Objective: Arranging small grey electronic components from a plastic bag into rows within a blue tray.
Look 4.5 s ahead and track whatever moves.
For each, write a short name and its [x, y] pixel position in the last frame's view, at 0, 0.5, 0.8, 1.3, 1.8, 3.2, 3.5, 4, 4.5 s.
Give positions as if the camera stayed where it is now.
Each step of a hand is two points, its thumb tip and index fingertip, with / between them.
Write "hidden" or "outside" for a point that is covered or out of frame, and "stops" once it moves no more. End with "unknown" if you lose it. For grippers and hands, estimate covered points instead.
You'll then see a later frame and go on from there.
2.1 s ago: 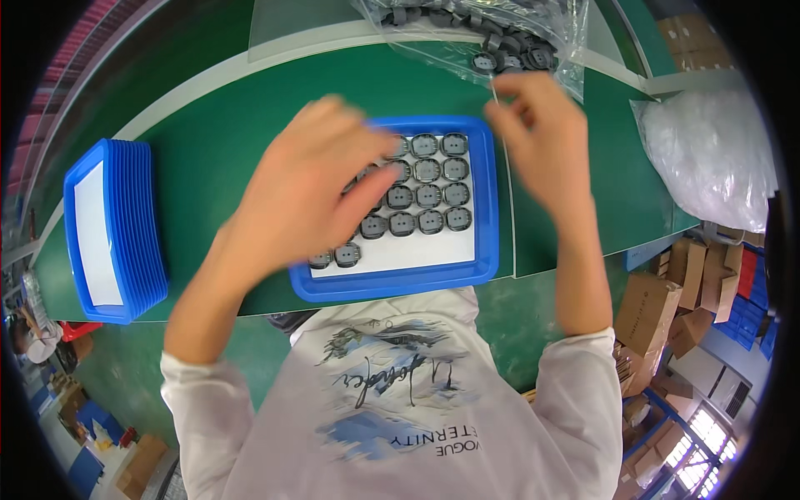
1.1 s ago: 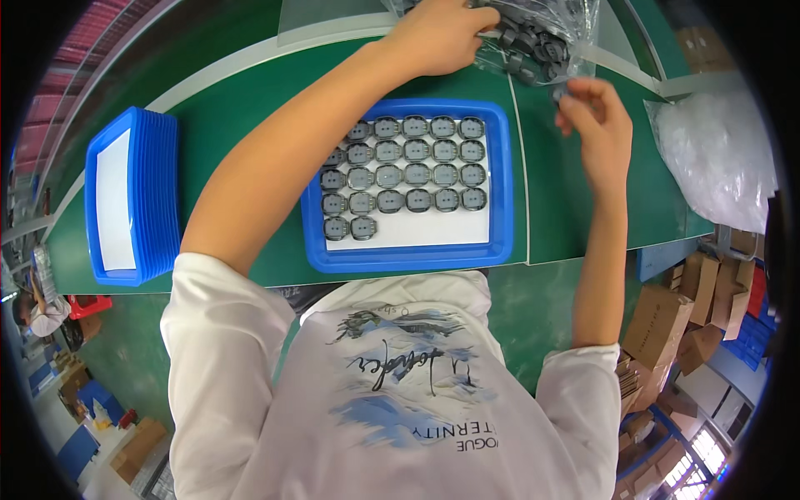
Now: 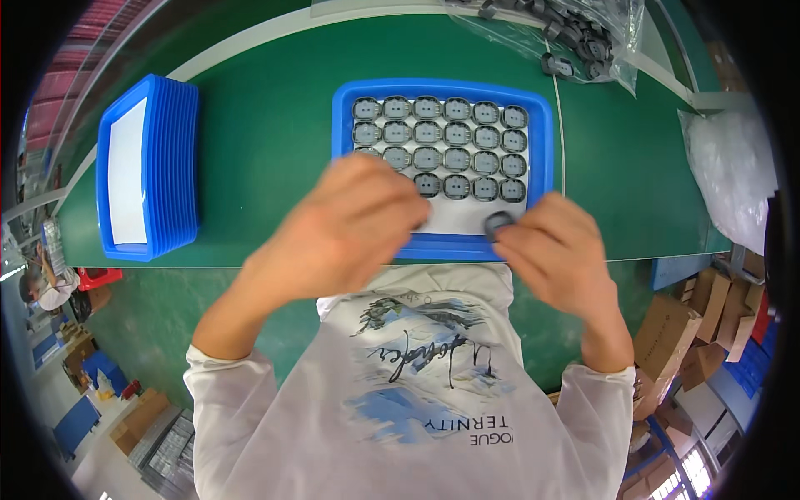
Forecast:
blue tray with white liner: [442, 169] [442, 169] [442, 169] [442, 169] [442, 169] [442, 169] [442, 169] [439, 169] outside
small grey component: [334, 154] [417, 202] [423, 214] stops
small grey component: [499, 224] [455, 212] stops
small grey component: hidden hidden hidden hidden hidden [466, 199] [452, 197] [475, 216] [475, 216]
small grey component: hidden hidden hidden hidden [620, 94] [504, 214] stops
small grey component: [556, 65] [556, 65] [556, 65] [578, 60] [623, 122] stops
left hand: [396, 236]/[421, 214] [415, 232]/[438, 211] [442, 171]/[463, 143] [461, 8]/outside [482, 18]/[465, 5] [474, 235]/[496, 214] [471, 234]/[499, 208] [257, 210]/[254, 201] [257, 233]/[251, 222]
right hand: [503, 242]/[512, 227] [467, 232]/[474, 229] [515, 162]/[529, 142] [587, 56]/[581, 43] [627, 96]/[628, 88] [519, 237]/[526, 235] [528, 222]/[530, 205] [532, 173]/[542, 184] outside

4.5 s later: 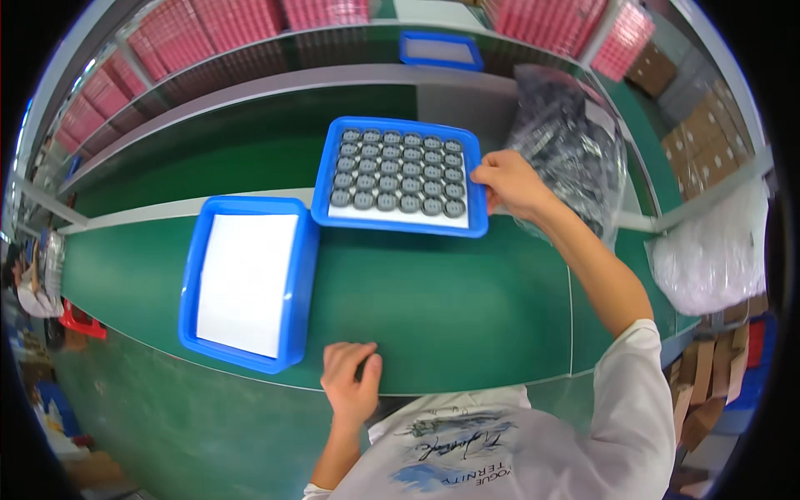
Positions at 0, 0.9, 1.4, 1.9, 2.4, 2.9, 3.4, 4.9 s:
blue tray with white liner: [400, 175] [280, 167] stops
blue tray with white liner: [440, 51] [464, 44] [398, 57] [268, 273] [239, 286] [452, 322] [488, 315] [488, 315]
left hand: [374, 357]/[371, 349] [383, 368]/[380, 360] [404, 357]/[402, 346] [410, 333]/[404, 325] [399, 357]/[394, 346] [437, 351]/[433, 318] [508, 273]/[514, 245] [469, 335]/[489, 304]
right hand: [470, 174]/[475, 183] [470, 62]/[472, 58] [424, 72]/[413, 59] [346, 280]/[321, 278] [318, 275]/[292, 269] [466, 388]/[459, 371] [583, 275]/[587, 262] [513, 322]/[506, 301]

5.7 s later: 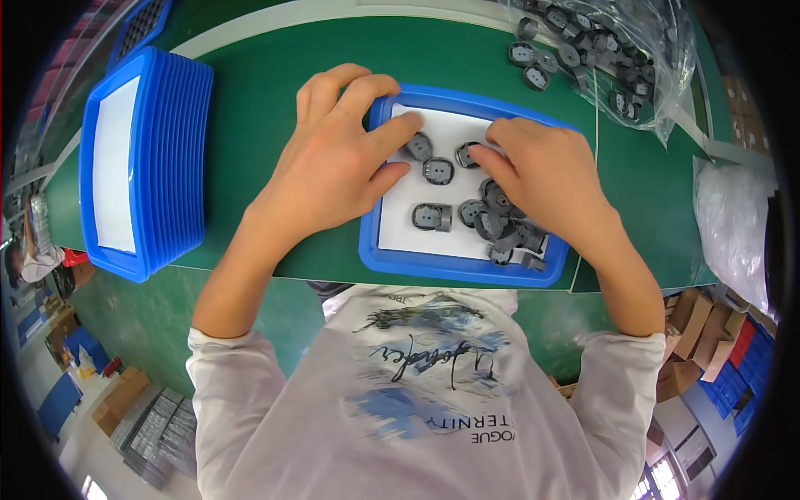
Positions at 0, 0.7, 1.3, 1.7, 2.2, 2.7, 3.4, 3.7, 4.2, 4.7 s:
small grey component: [418, 146] hidden hidden [405, 115] stops
small grey component: [469, 155] [439, 123] stops
small grey component: [438, 171] [438, 171] [429, 165] [459, 155] [470, 128] stops
small grey component: hidden hidden [522, 145] [522, 145] [508, 138] [500, 134] stops
small grey component: hidden hidden hidden hidden hidden hidden hidden [489, 197] [502, 177] [413, 160]
small grey component: hidden hidden hidden hidden hidden hidden hidden hidden [521, 182] [587, 148]
left hand: [391, 161]/[397, 139] [406, 134]/[422, 113] [405, 183]/[428, 154] [444, 185]/[473, 171] [449, 144]/[461, 134] [441, 142]/[450, 129] [467, 219]/[489, 195] [455, 222]/[483, 200] [492, 191]/[502, 170] [403, 166]/[416, 142]
right hand: [483, 161]/[491, 142] [449, 139]/[455, 134] [523, 127]/[522, 102] [558, 140]/[558, 119] [509, 155]/[504, 141] [511, 153]/[504, 132] [542, 160]/[538, 141] [541, 168]/[546, 146] [524, 193]/[531, 164] [580, 164]/[588, 136]

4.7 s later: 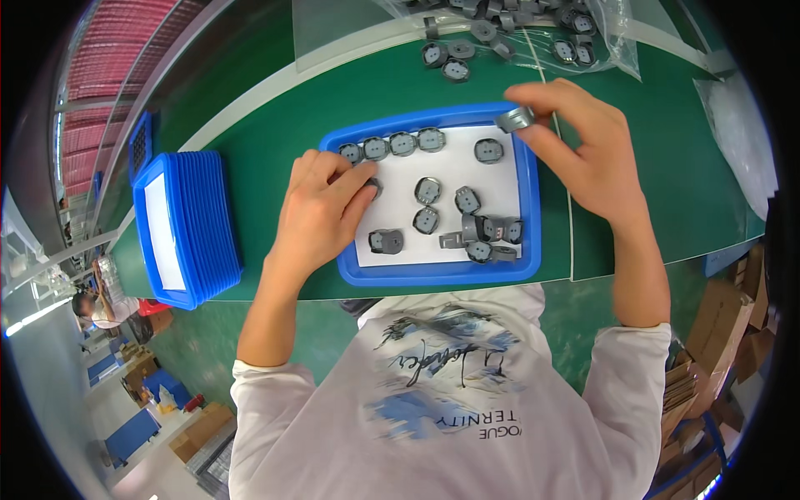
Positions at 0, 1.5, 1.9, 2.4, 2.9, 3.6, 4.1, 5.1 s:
small grey component: [372, 187] [354, 176] stops
small grey component: [515, 119] [377, 173] stops
small grey component: hidden [380, 245] [394, 229] [387, 204] [382, 195] stops
small grey component: hidden hidden hidden hidden hidden [433, 188] [384, 218] [388, 218]
left hand: [371, 194]/[372, 171] [387, 253]/[379, 238] [376, 235]/[377, 211] [366, 211]/[362, 209] [369, 212]/[361, 207] [388, 249]/[394, 233] [366, 236]/[371, 223] [369, 268]/[378, 253]
right hand: [523, 138]/[515, 106] [419, 248]/[402, 220] [428, 228]/[396, 213] [427, 219]/[416, 211] [410, 207]/[403, 197] [455, 200]/[445, 183] [419, 232]/[411, 225] [477, 239]/[446, 216]

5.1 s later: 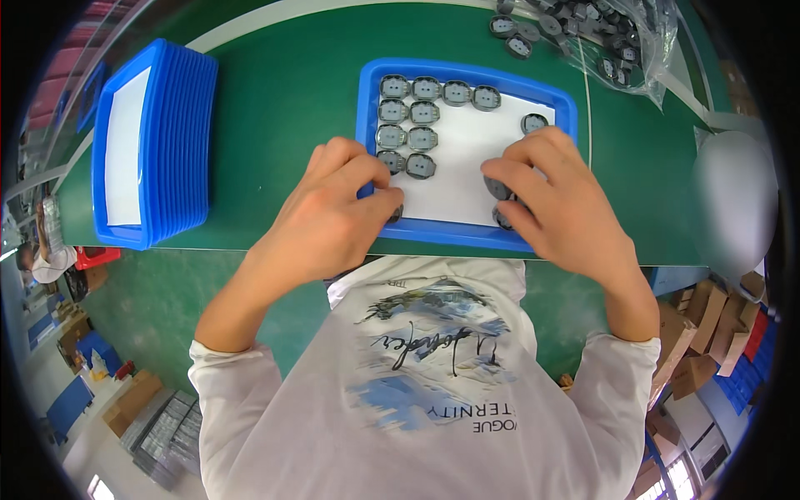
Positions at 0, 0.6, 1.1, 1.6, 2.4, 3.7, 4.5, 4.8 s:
small grey component: [394, 210] [396, 199] [398, 189] [393, 190] [386, 192] stops
small grey component: [499, 185] [428, 210] [418, 192] stops
small grey component: [535, 124] [535, 124] [535, 124] [534, 124] [517, 106] stops
small grey component: hidden [524, 158] [524, 158] [546, 162] [536, 119] [541, 113] stops
small grey component: hidden hidden hidden [506, 216] [506, 216] hidden [458, 123] [458, 121]
small grey component: hidden hidden hidden [524, 197] [524, 197] [523, 161] [481, 127] [478, 122]
left hand: [380, 219]/[398, 202] [390, 212]/[388, 200] [390, 211]/[392, 193] [514, 165]/[519, 143] [497, 123]/[504, 117] [474, 178]/[481, 168] [439, 132]/[457, 124] [440, 130]/[458, 119]
right hand: [506, 205]/[489, 174] [443, 220]/[425, 209] [450, 211]/[442, 205] [554, 174]/[551, 157] [546, 137]/[547, 129] [532, 178]/[532, 162] [497, 148]/[495, 142] [490, 143]/[493, 130]

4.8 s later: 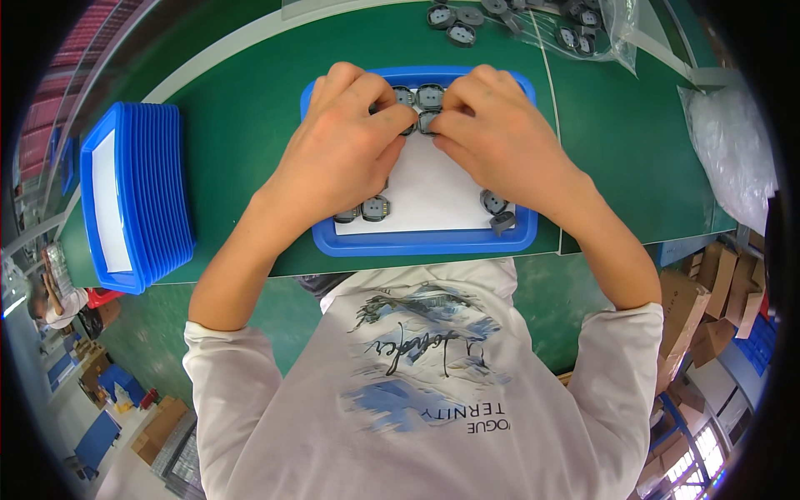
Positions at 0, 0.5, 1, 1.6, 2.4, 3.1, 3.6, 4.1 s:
small grey component: [494, 201] [484, 191] [466, 178] [466, 155] [465, 122] stops
small grey component: [502, 221] [505, 221] [495, 152] [497, 134] [495, 124] stops
small grey component: hidden hidden hidden hidden hidden [270, 105] [264, 145] [390, 136]
small grey component: hidden hidden hidden hidden hidden [566, 148] [556, 186] [486, 168]
small grey component: hidden hidden hidden hidden hidden [284, 94] [275, 118] [275, 118]
left hand: [391, 137]/[407, 124] [472, 214]/[493, 198] [459, 201]/[478, 178] [459, 164]/[472, 151] [438, 47]/[446, 26] [267, 113]/[266, 94] [261, 158]/[257, 137] [394, 174]/[415, 154]
right hand: [447, 141]/[446, 127] [519, 228]/[519, 205] [510, 161]/[511, 140] [514, 158]/[507, 144] [519, 58]/[522, 36] [564, 153]/[567, 135] [568, 199]/[559, 184] [500, 190]/[497, 179]

